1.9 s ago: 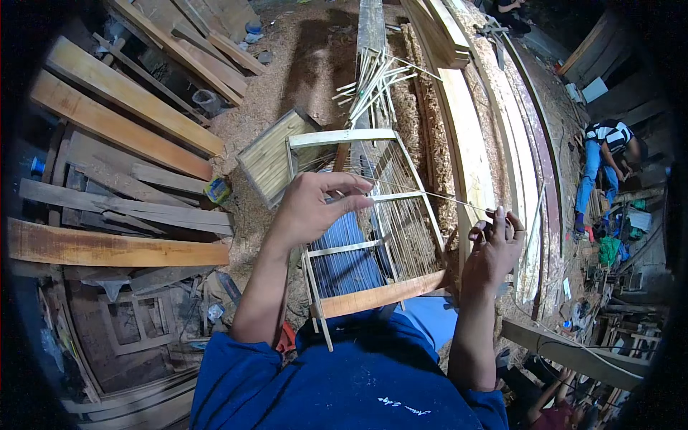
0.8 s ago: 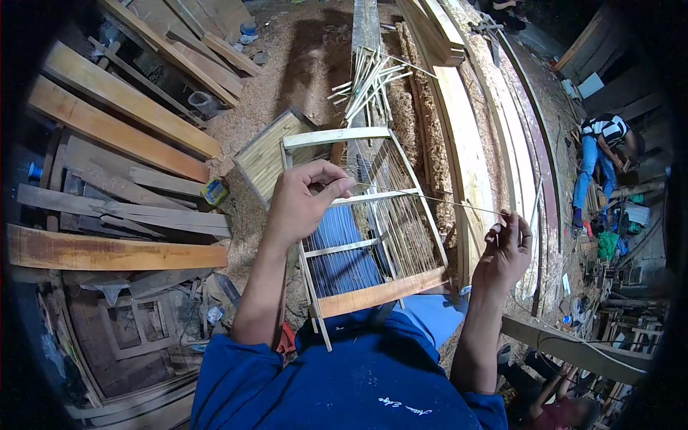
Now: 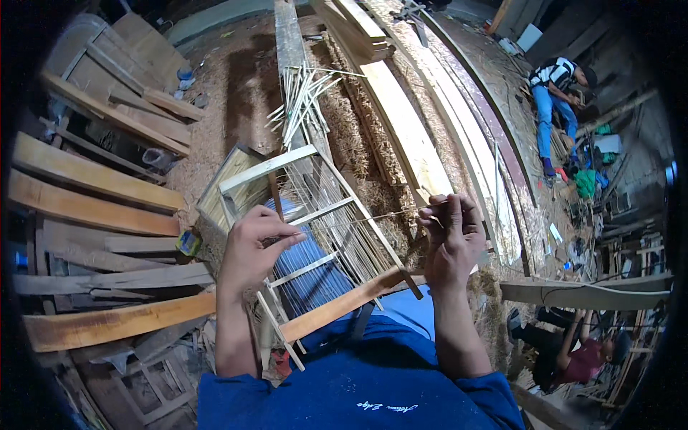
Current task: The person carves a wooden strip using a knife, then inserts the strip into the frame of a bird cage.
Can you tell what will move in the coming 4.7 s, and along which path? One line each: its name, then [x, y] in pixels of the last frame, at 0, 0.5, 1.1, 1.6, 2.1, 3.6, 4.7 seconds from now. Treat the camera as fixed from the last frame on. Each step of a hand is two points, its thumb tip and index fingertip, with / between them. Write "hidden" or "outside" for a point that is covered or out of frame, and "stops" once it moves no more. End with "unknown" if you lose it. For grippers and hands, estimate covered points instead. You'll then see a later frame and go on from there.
wooden bird cage frame: [319, 245] [302, 245] [317, 235] [428, 123] [455, 149] stops
thin wooden strip: [363, 220] [336, 194] [271, 187] hidden hidden [405, 222] [378, 261]
small carving knife: [447, 273] [447, 273] [447, 273] [447, 273] [447, 273] [486, 253] [396, 258]
left hand: [293, 239]/[295, 231] [283, 230]/[289, 218] [222, 202]/[240, 205] [228, 206]/[243, 201] [305, 227]/[313, 222] [363, 275]/[369, 276] [374, 266]/[380, 247]
right hand: [456, 201]/[448, 195] [371, 251]/[371, 233] [392, 258]/[391, 236] [486, 166]/[484, 156] [489, 162]/[491, 159] [475, 240]/[467, 231] [394, 267]/[397, 228]

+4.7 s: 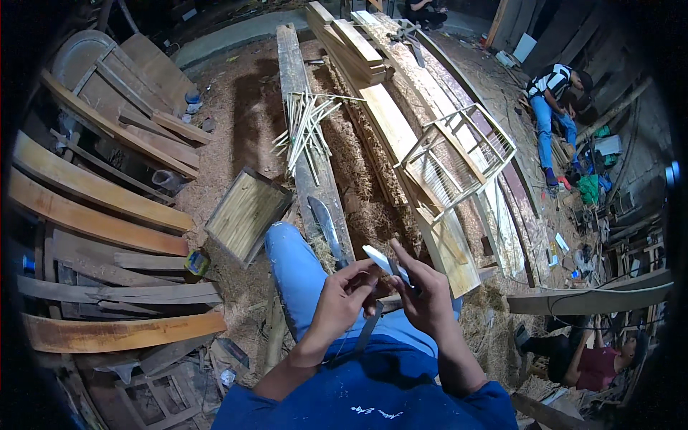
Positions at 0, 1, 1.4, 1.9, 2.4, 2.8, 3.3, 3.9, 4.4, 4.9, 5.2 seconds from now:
thin wooden strip: [378, 275] [383, 276] [334, 324] [299, 355] stops
small carving knife: [393, 271] [412, 265] [368, 272] [320, 305] [320, 307] [317, 312] [318, 314] [318, 311] [317, 313] [320, 310] [316, 315]
left hand: [375, 279]/[380, 262] [374, 282]/[379, 273] [352, 280]/[356, 270] [312, 311]/[313, 311] [312, 314]/[314, 317] stops
right hand: [393, 279]/[394, 242] [399, 271]/[441, 218] [368, 282]/[377, 270] [326, 312]/[331, 308] [324, 312]/[329, 310] [321, 318]/[326, 315] stops

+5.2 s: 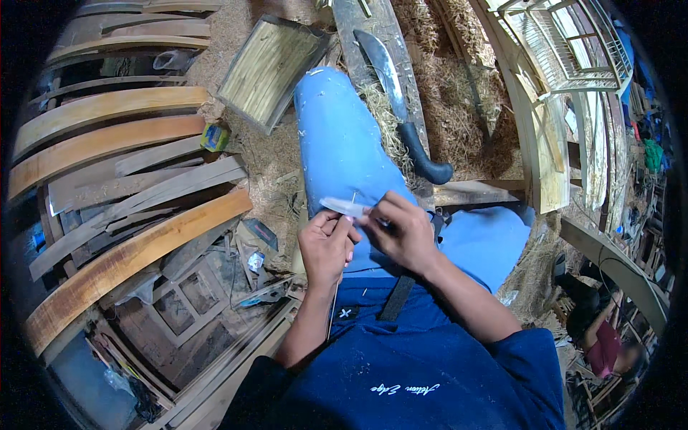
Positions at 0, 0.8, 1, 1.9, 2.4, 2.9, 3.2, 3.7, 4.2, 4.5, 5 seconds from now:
thin wooden strip: [341, 271] [338, 272] [337, 273] [336, 273] [336, 272] [336, 269] [335, 270] [334, 269] [349, 259] [376, 262] [399, 246]
small carving knife: [363, 213] [366, 209] [367, 210] [365, 211] [369, 204] [363, 215] [365, 213] [376, 197] [429, 192] [423, 238] [444, 252]
left hand: [351, 213]/[352, 213] [348, 213]/[352, 215] [349, 214]/[353, 216] [349, 214]/[352, 215] [347, 214]/[352, 217] [348, 213]/[351, 220] [349, 218]/[352, 222] [348, 215]/[351, 216] [362, 210]/[370, 205] [391, 223]/[394, 215] [409, 236]/[427, 224]
right hand: [371, 213]/[378, 211] [370, 212]/[380, 211] [367, 218]/[377, 215] [367, 214]/[378, 212] [368, 216]/[379, 215] [366, 217]/[376, 214] [367, 217]/[377, 215] [375, 202]/[386, 201] [423, 201]/[414, 177] [417, 248]/[406, 187] [446, 254]/[417, 208]

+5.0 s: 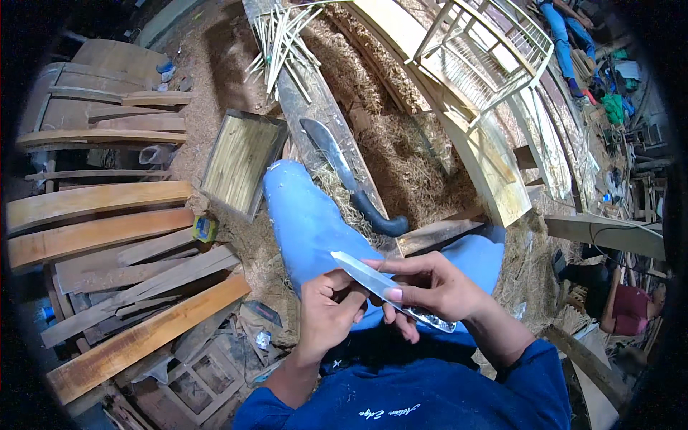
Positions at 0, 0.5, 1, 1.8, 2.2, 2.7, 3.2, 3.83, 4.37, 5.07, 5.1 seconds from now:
thin wooden strip: [358, 296] [365, 298] [366, 299] [367, 281] [382, 257] [393, 233] [379, 233] [389, 240] stops
small carving knife: [390, 291] [412, 278] [399, 292] [419, 276] [426, 266] [470, 234] [458, 212] [433, 253] stops
left hand: [365, 286]/[377, 273] [378, 283]/[384, 281] [371, 281]/[379, 280] [378, 264]/[386, 262] [389, 253]/[393, 247] [402, 224]/[406, 220] [386, 228]/[392, 226] [396, 230]/[400, 230] [392, 236]/[394, 230] stops
right hand: [390, 292]/[362, 263] [409, 279]/[384, 258] [394, 291]/[374, 249] [415, 278]/[401, 220] [420, 267]/[400, 211] [467, 237]/[451, 172] [454, 221]/[433, 171] [430, 255]/[409, 200] [426, 244]/[404, 195] [423, 254]/[405, 189] [422, 255]/[404, 190]

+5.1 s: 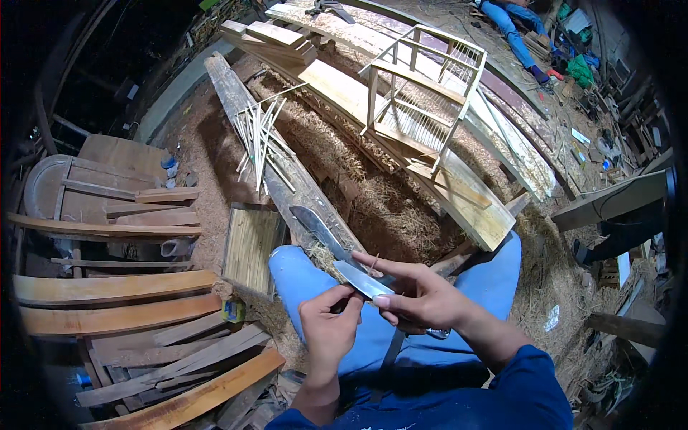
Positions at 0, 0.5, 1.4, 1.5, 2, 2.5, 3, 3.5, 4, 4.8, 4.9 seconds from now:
thin wooden strip: [357, 298] [354, 299] [323, 333] [325, 348] [330, 366] stops
small carving knife: [387, 298] [408, 277] [348, 299] [340, 308] [335, 321] [335, 321] [335, 318] [340, 317] [336, 322] stops
left hand: [359, 294]/[361, 287] [362, 292]/[361, 283] [323, 316]/[323, 308] [323, 324]/[323, 319] [323, 334]/[322, 328] [325, 333]/[323, 328] stops
right hand: [378, 305]/[357, 257] [399, 282]/[379, 238] [350, 303]/[341, 288] [342, 314]/[337, 303] [337, 325]/[331, 314] [335, 325]/[336, 318] [336, 320]/[337, 315] [338, 320]/[340, 315] [336, 323]/[339, 319] stops

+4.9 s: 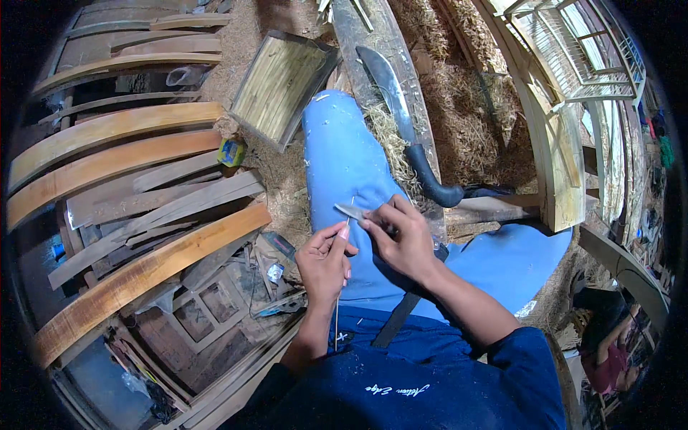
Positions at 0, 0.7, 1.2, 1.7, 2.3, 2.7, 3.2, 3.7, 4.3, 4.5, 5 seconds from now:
thin wooden strip: [340, 275] [338, 275] [337, 275] [337, 276] [336, 278] [335, 277] [336, 278] [337, 277] [336, 276] [351, 274] [389, 272]
small carving knife: [368, 219] [369, 220] [376, 212] [374, 213] [374, 217] [368, 222] [373, 213] [373, 217] [426, 187] [422, 198] [479, 213]
left hand: [346, 231]/[346, 226] [344, 230]/[346, 228] [347, 231]/[346, 231] [347, 230]/[345, 230] [347, 230]/[346, 231] [345, 230]/[345, 231] [343, 229]/[345, 233] [342, 230]/[345, 233] [347, 234]/[351, 236] [364, 237]/[369, 237] [425, 230]/[434, 233]
right hand: [367, 224]/[373, 218] [366, 228]/[372, 222] [369, 222]/[375, 216] [370, 222]/[375, 216] [370, 222]/[375, 218] [367, 226]/[373, 221] [370, 222]/[375, 217] [369, 226]/[374, 220] [397, 192]/[401, 184] [390, 200]/[387, 203] [478, 198]/[448, 189]

